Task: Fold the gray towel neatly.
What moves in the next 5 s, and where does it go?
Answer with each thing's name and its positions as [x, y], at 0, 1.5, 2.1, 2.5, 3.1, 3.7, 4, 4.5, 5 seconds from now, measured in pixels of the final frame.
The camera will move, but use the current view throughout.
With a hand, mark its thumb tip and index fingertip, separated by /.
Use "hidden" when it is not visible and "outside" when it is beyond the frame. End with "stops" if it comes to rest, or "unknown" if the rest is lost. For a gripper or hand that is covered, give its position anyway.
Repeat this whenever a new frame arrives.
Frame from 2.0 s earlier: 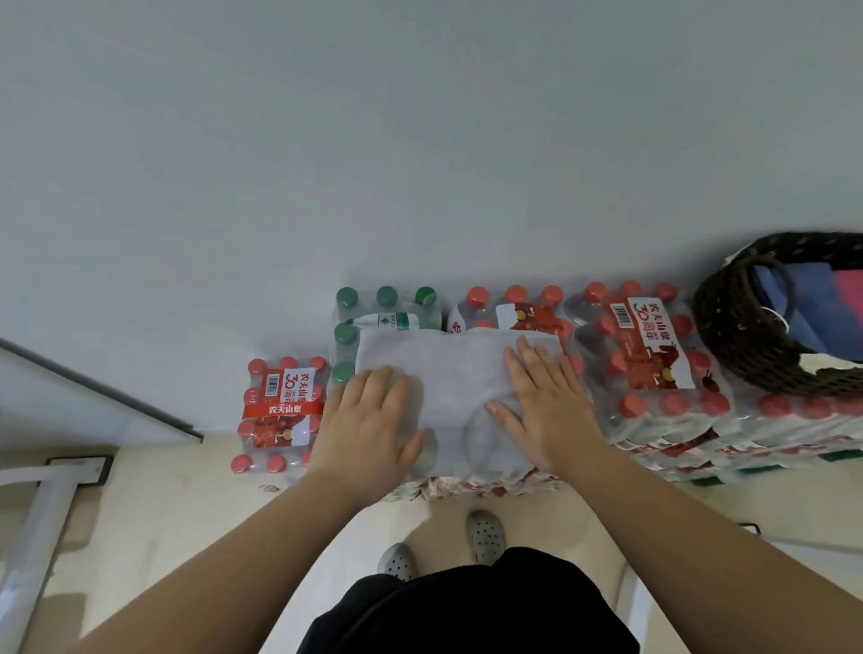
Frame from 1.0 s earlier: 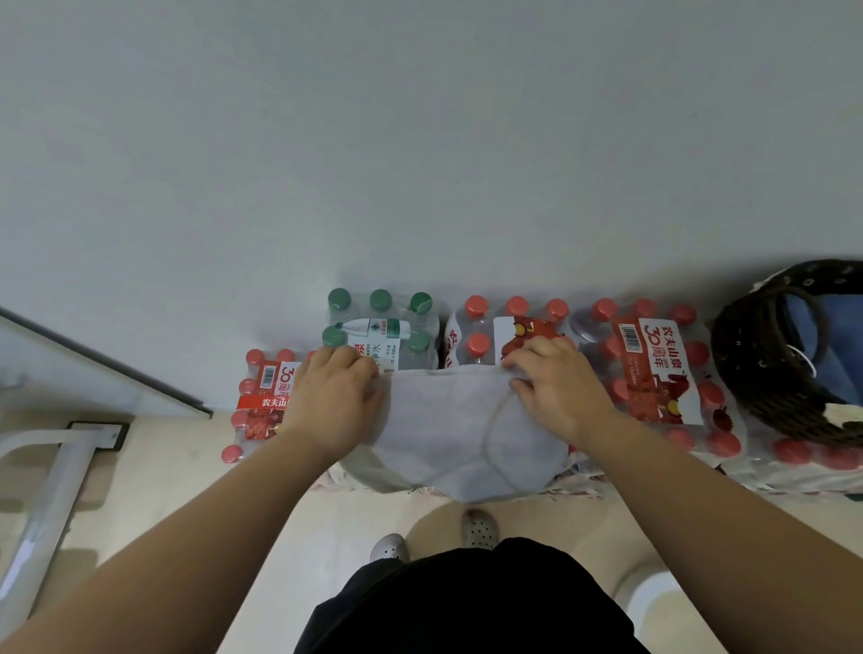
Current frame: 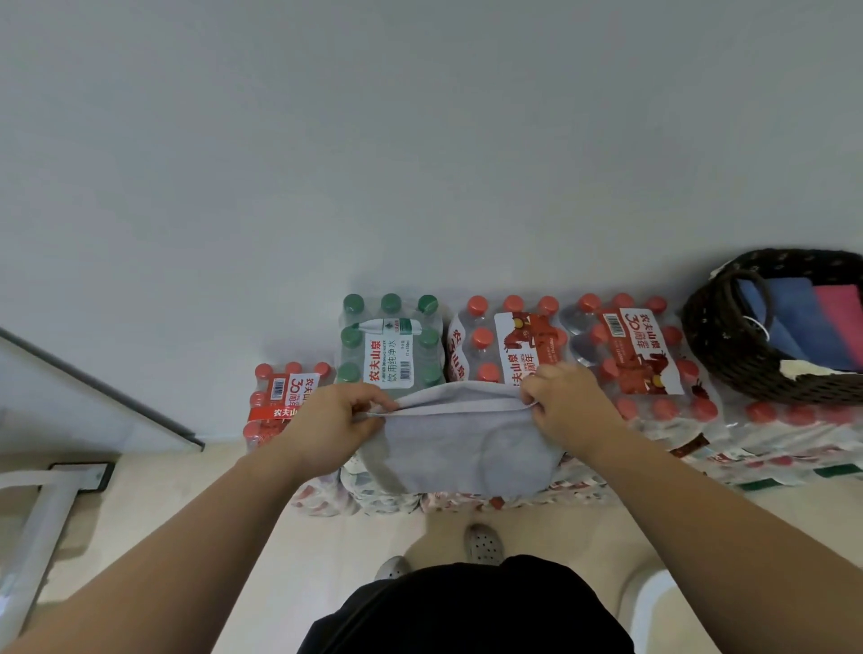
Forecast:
gray towel: [458, 440] [566, 598] [541, 511] [485, 430] [455, 373] [464, 335] [464, 347] [470, 355] [457, 356]
left hand: [376, 418]/[392, 416] [396, 563]/[395, 575] [381, 445]/[389, 443] [351, 360]/[361, 366] [371, 295]/[374, 296] [372, 257]/[377, 264] [376, 352]/[379, 350] [382, 395]/[379, 392] [428, 369]/[401, 327]
right hand: [534, 402]/[527, 403] [695, 538]/[700, 542] [661, 437]/[655, 433] [583, 362]/[586, 365] [543, 301]/[539, 300] [565, 262]/[565, 271] [553, 354]/[555, 349] [549, 382]/[550, 361] [480, 344]/[495, 302]

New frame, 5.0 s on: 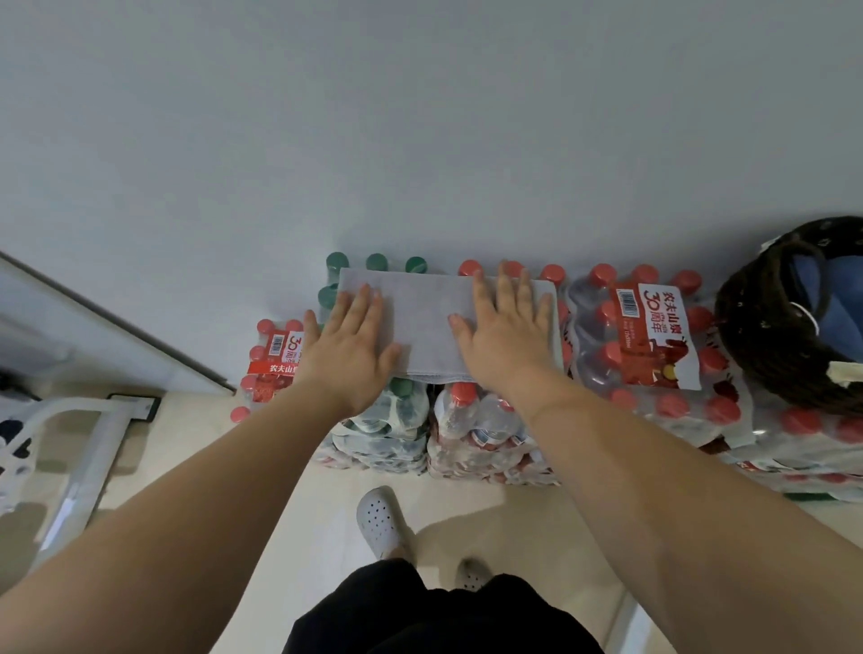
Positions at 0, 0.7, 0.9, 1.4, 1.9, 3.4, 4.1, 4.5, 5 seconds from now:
gray towel: [431, 325] [412, 315] [408, 318] [443, 315] [495, 302] [499, 317] [507, 314] [534, 323] [526, 324]
left hand: [396, 338]/[375, 290] [370, 338]/[358, 298] [368, 330]/[359, 312] [391, 309]/[403, 251] [540, 332]/[555, 275] [486, 311]/[467, 314] [489, 276]/[484, 288] [535, 308]/[528, 278] [539, 305]/[536, 262]
right hand: [457, 314]/[482, 268] [392, 317]/[439, 271] [394, 326]/[439, 284] [480, 294]/[511, 275] [595, 279]/[564, 275] [494, 331]/[517, 279] [505, 352]/[514, 292] [548, 320]/[547, 268] [534, 326]/[540, 277]

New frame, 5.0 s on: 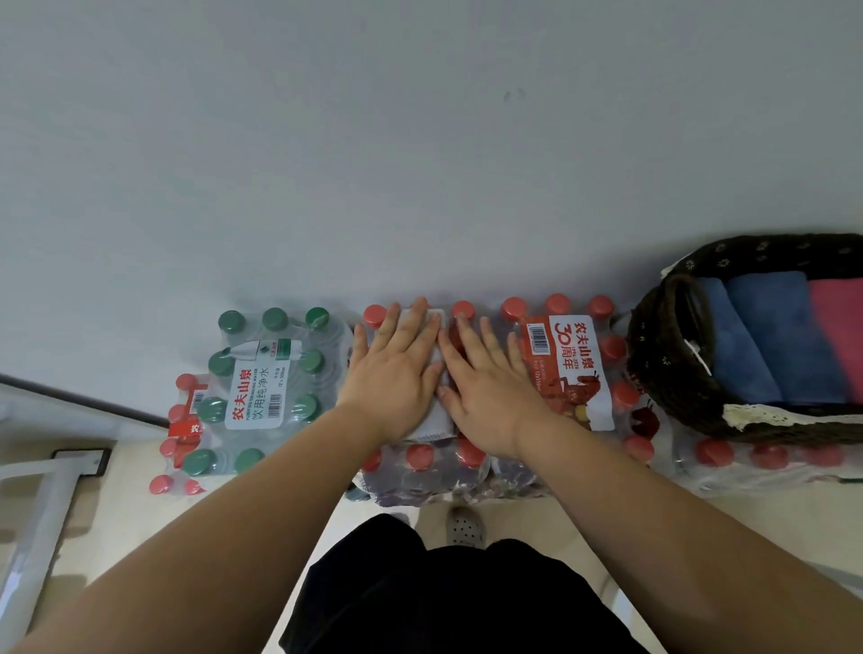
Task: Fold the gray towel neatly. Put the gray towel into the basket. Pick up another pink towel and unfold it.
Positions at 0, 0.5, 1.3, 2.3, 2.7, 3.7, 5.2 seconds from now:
gray towel: [429, 378] [430, 363] [731, 320] [717, 347] [700, 335] [727, 330] [756, 330]
left hand: [438, 356]/[435, 307] [434, 372]/[425, 305] [805, 339]/[816, 223] [728, 356]/[705, 266] [716, 358]/[712, 260] [741, 353]/[729, 257] outside
right hand: [436, 379]/[441, 323] [439, 383]/[449, 333] [816, 284]/[846, 247] [738, 318]/[721, 274] [711, 338]/[701, 273] [741, 340]/[732, 266] outside

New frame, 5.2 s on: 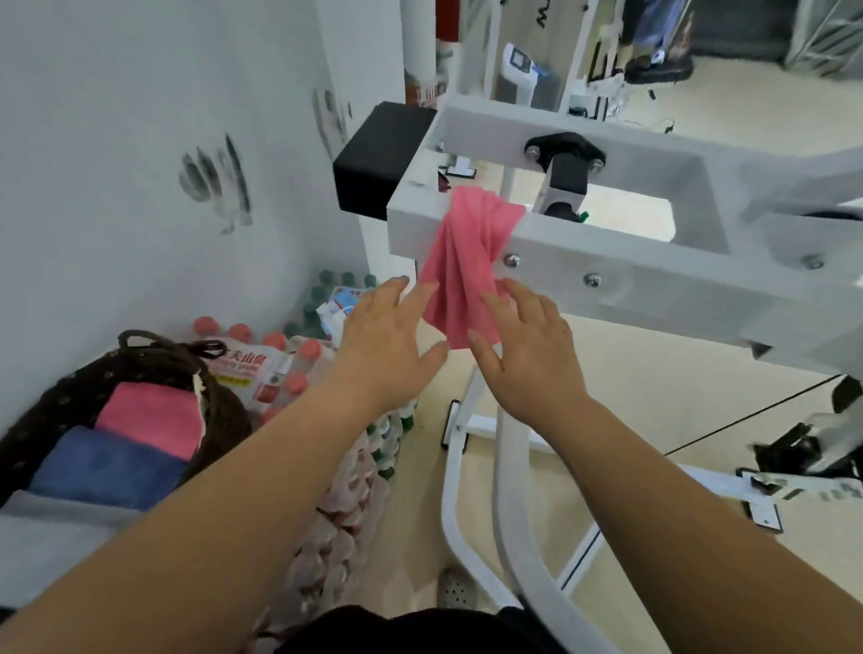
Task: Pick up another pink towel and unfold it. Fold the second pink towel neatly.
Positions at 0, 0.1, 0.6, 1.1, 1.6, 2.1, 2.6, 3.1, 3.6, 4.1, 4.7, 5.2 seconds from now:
pink towel: [467, 263] [467, 262] [467, 278] [427, 308] [307, 542] outside outside outside outside outside outside outside
left hand: [444, 341]/[428, 284] [460, 330]/[455, 277] [468, 307]/[469, 294] [369, 441]/[373, 414] outside/[221, 647] outside unknown
right hand: [476, 329]/[486, 289] [487, 324]/[493, 285] [505, 320]/[504, 290] [393, 356]/[440, 301] [238, 650]/[248, 570] outside outside unknown

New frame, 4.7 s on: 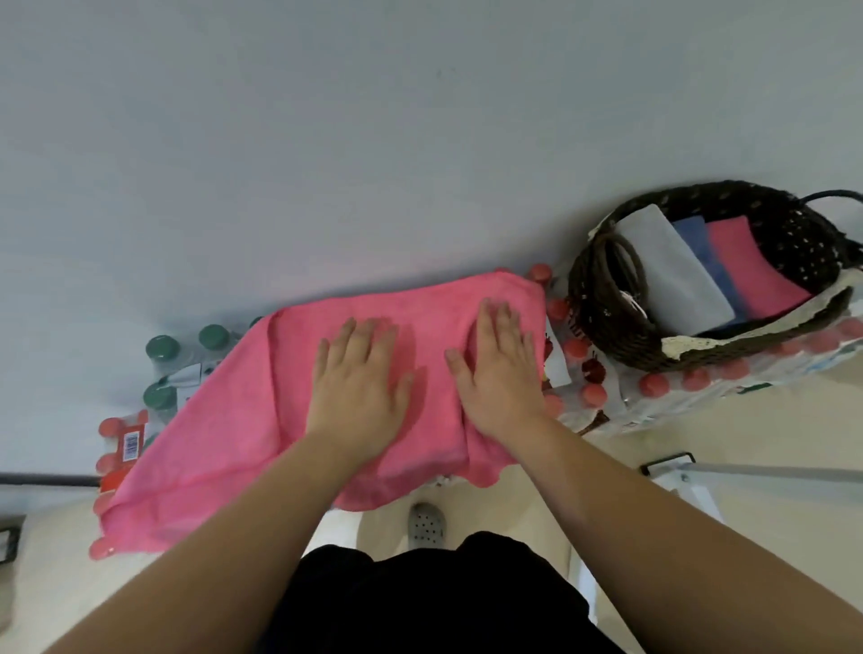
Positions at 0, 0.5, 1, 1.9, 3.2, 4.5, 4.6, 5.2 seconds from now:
pink towel: [378, 398] [403, 378] [415, 368] [415, 373] [310, 393] [229, 421] [218, 422] [297, 400]
left hand: [406, 374]/[387, 336] [429, 373]/[387, 312] [447, 364]/[398, 301] [292, 460]/[250, 407] [81, 360]/[146, 432] [64, 534]/[74, 506] [47, 538]/[63, 496] [248, 480]/[259, 416]
right hand: [452, 348]/[491, 301] [480, 357]/[487, 295] [482, 363]/[505, 300] [315, 402]/[328, 327] [135, 428]/[159, 372] [16, 416]/[71, 350] outside/[50, 354] [215, 311]/[225, 282]

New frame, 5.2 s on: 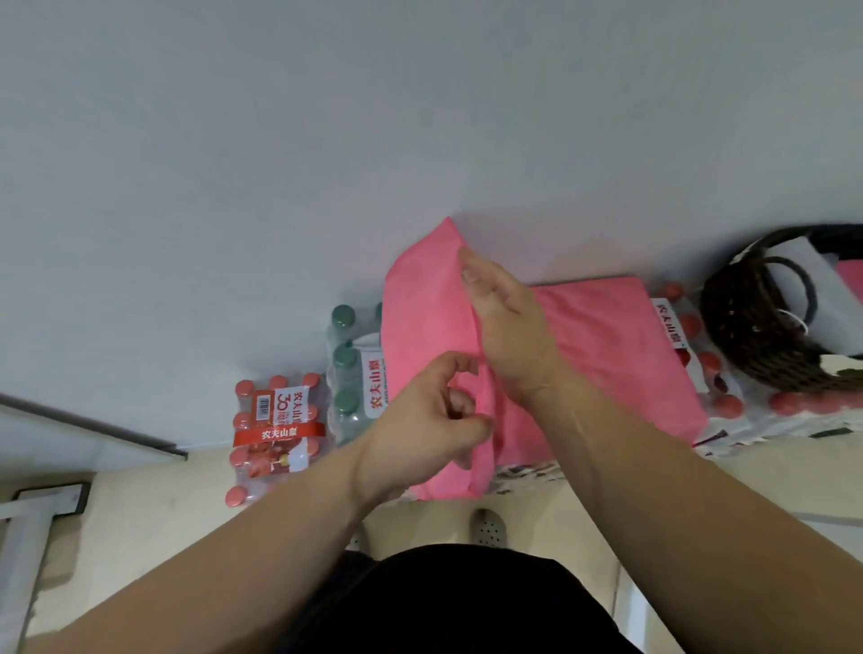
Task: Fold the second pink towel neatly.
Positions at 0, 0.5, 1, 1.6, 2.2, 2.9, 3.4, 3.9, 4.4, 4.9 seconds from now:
pink towel: [526, 364] [556, 366] [587, 359] [600, 374] [590, 374] [583, 392] [569, 398] [576, 398] [588, 392] [575, 394]
left hand: [481, 427]/[486, 375] [582, 411]/[572, 375] [652, 403]/[649, 360] [551, 388]/[555, 387] [530, 434]/[524, 444] [530, 471]/[530, 469] [524, 414]/[496, 452] [508, 355]/[497, 368] [517, 345]/[517, 347] [497, 369]/[495, 356]
right hand: [462, 281]/[458, 259] [531, 321]/[533, 307] [602, 292]/[599, 272] [564, 329]/[565, 288] [561, 344]/[569, 298] [488, 313]/[472, 303] [482, 315]/[480, 316] [504, 338]/[501, 331] [509, 310]/[524, 320] [497, 304]/[490, 306]

